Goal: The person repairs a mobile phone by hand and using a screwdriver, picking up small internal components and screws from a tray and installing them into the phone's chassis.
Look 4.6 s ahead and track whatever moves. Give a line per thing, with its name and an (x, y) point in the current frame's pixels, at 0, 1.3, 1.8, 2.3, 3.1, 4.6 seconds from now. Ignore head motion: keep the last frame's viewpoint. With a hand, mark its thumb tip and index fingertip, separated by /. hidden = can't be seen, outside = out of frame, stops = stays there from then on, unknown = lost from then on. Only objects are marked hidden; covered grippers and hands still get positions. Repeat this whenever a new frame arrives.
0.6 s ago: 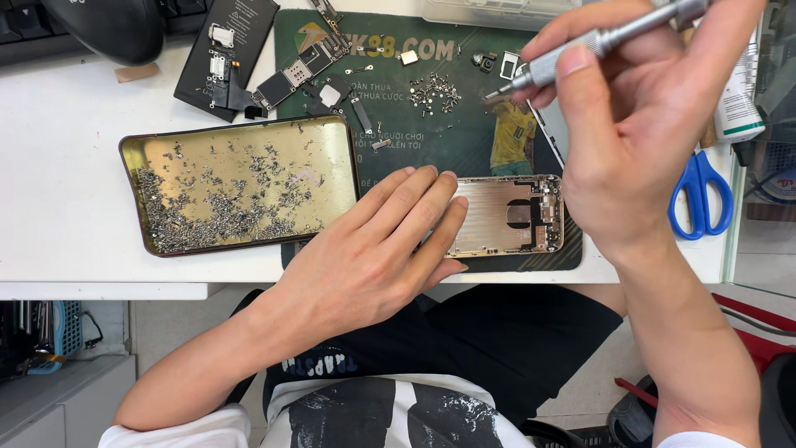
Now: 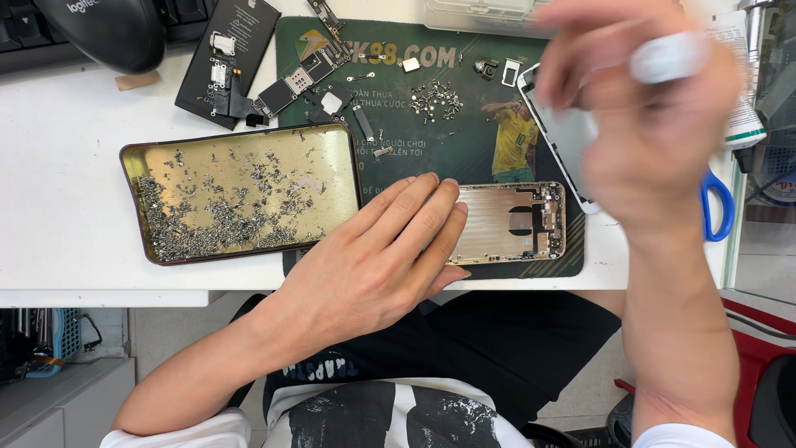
silver precision screwdriver: (659, 61) (503, 152) (510, 148) (504, 152) (507, 151) (686, 104)
right hand: (590, 49)/(535, 47) (523, 144)/(457, 127) (523, 142)/(466, 128) (519, 143)/(460, 131) (528, 144)/(463, 128) (613, 65)/(552, 35)

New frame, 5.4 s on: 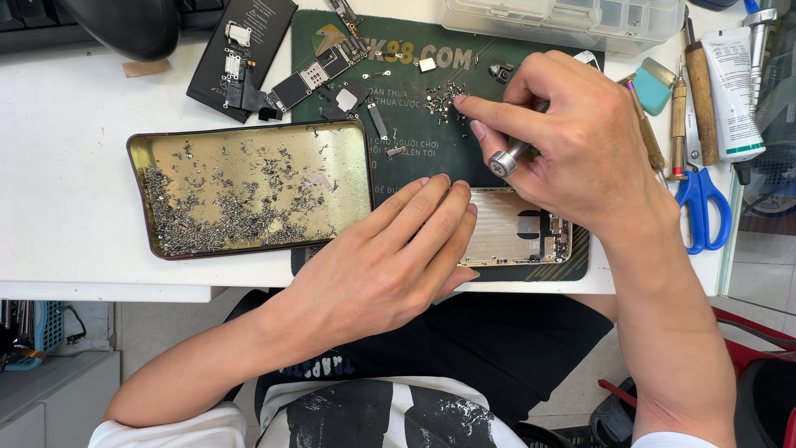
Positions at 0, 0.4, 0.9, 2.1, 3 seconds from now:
silver precision screwdriver: (514, 154) (508, 155) (560, 147) (554, 59) (577, 104)
left hand: (477, 270)/(463, 208) (476, 270)/(463, 208) (476, 269)/(461, 207) (477, 268)/(465, 206) (472, 193)/(460, 173)
right hand: (484, 112)/(460, 108) (478, 117)/(453, 117) (516, 103)/(487, 91) (491, 70)/(583, 3) (565, 96)/(602, 29)

